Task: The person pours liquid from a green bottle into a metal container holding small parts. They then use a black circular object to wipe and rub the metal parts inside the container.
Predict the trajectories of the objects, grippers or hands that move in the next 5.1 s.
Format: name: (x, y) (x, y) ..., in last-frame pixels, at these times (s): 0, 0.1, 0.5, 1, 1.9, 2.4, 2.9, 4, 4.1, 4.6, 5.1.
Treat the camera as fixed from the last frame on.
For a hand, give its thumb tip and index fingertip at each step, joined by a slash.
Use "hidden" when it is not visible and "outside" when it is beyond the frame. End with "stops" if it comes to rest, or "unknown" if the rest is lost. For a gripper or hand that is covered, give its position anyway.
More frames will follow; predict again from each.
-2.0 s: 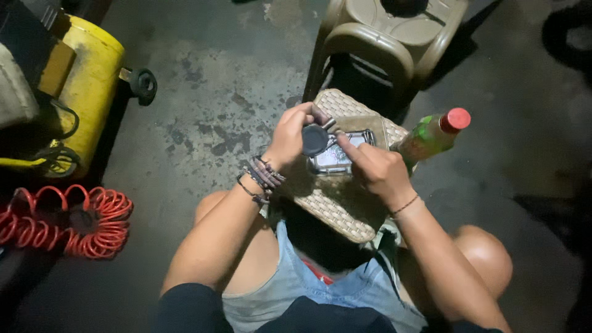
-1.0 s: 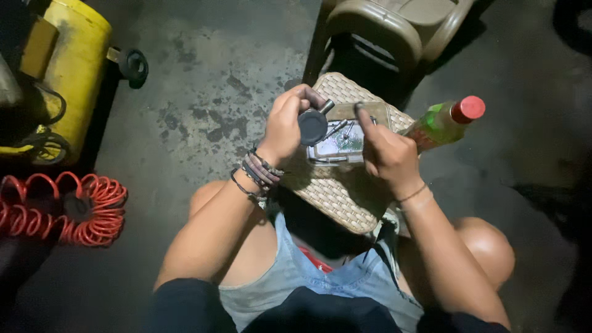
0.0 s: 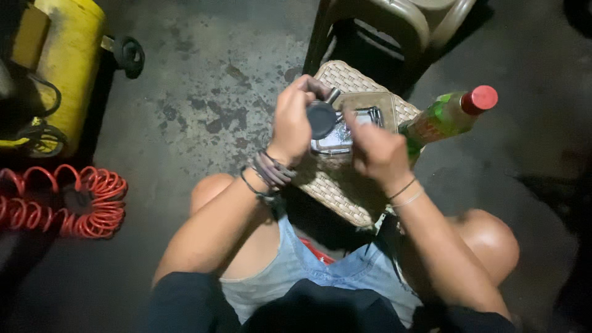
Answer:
black round piston with metal pin: (320, 119) (321, 120) (322, 125) (323, 127) (318, 127) (316, 123) (311, 114) (329, 120) (310, 111) (323, 117) (309, 110)
left hand: (312, 95)/(331, 96) (310, 97)/(329, 96) (313, 101)/(332, 103) (320, 99)/(336, 107) (321, 100)/(330, 112) (320, 95)/(331, 105) (301, 87)/(321, 97) (323, 94)/(343, 94) (294, 80)/(322, 84) (313, 93)/(335, 89) (294, 87)/(324, 82)
right hand: (350, 139)/(342, 106) (363, 156)/(359, 114) (349, 153)/(328, 134) (352, 151)/(345, 137) (345, 154)/(323, 141) (350, 153)/(335, 131) (350, 148)/(329, 130) (338, 153)/(326, 129) (344, 152)/(328, 131) (338, 147)/(323, 128) (346, 147)/(333, 127)

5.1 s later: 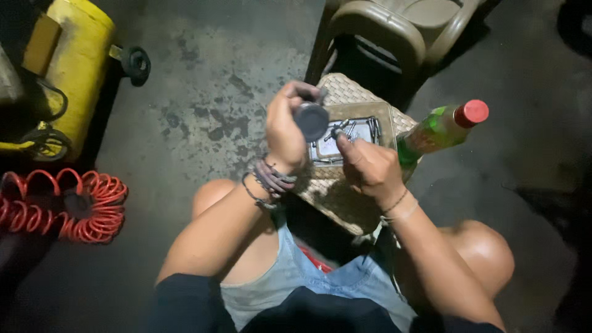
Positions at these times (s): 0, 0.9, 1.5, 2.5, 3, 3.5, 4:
black round piston with metal pin: (311, 120) (308, 118) (307, 115) (326, 128) (302, 115) (315, 121) (316, 122)
left hand: (297, 98)/(325, 94) (293, 97)/(319, 89) (288, 94)/(315, 89) (316, 106)/(336, 103) (291, 95)/(313, 90) (300, 97)/(322, 91) (303, 102)/(324, 96)
right hand: (346, 157)/(333, 137) (344, 161)/(340, 132) (346, 154)/(340, 127) (338, 155)/(334, 130) (362, 152)/(355, 127) (332, 172)/(317, 149) (360, 146)/(352, 113)

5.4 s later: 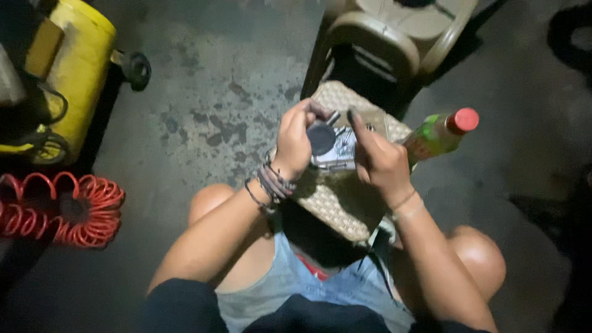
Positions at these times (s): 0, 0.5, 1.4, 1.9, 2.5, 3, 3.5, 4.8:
right hand: (360, 148)/(354, 120) (346, 179)/(336, 146) (349, 154)/(339, 131) (341, 169)/(324, 149) (334, 170)/(326, 148) (337, 177)/(333, 148) (359, 150)/(352, 122) (343, 165)/(345, 128)

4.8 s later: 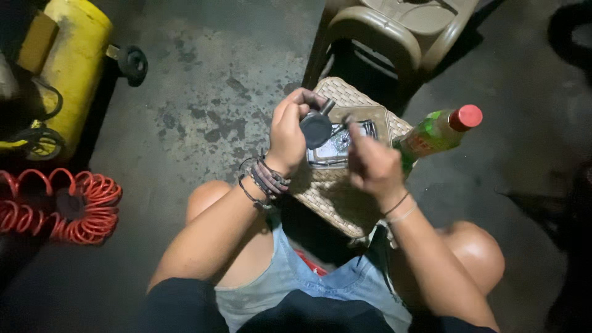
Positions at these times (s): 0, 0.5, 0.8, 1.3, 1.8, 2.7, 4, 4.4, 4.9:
left hand: (308, 107)/(328, 107) (307, 106)/(325, 107) (313, 108)/(331, 109) (307, 105)/(327, 104) (308, 103)/(331, 109) (302, 104)/(326, 107) (305, 105)/(325, 108) (302, 97)/(327, 105) (308, 104)/(328, 105)
right hand: (344, 161)/(347, 124) (337, 147)/(334, 136) (332, 170)/(335, 147) (334, 167)/(325, 152) (358, 142)/(351, 112) (353, 138)/(351, 106) (337, 162)/(319, 144) (336, 172)/(333, 130) (337, 166)/(325, 150)

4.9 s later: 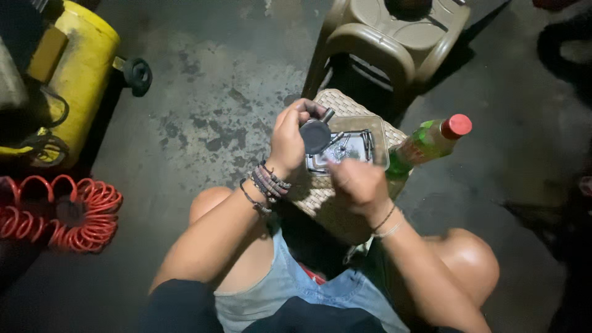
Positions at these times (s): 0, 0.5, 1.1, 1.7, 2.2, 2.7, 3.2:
right hand: (335, 173)/(324, 158) (355, 151)/(357, 123) (358, 145)/(353, 119) (352, 146)/(341, 120) (329, 176)/(322, 149) (358, 150)/(358, 126) (343, 182)/(335, 150)

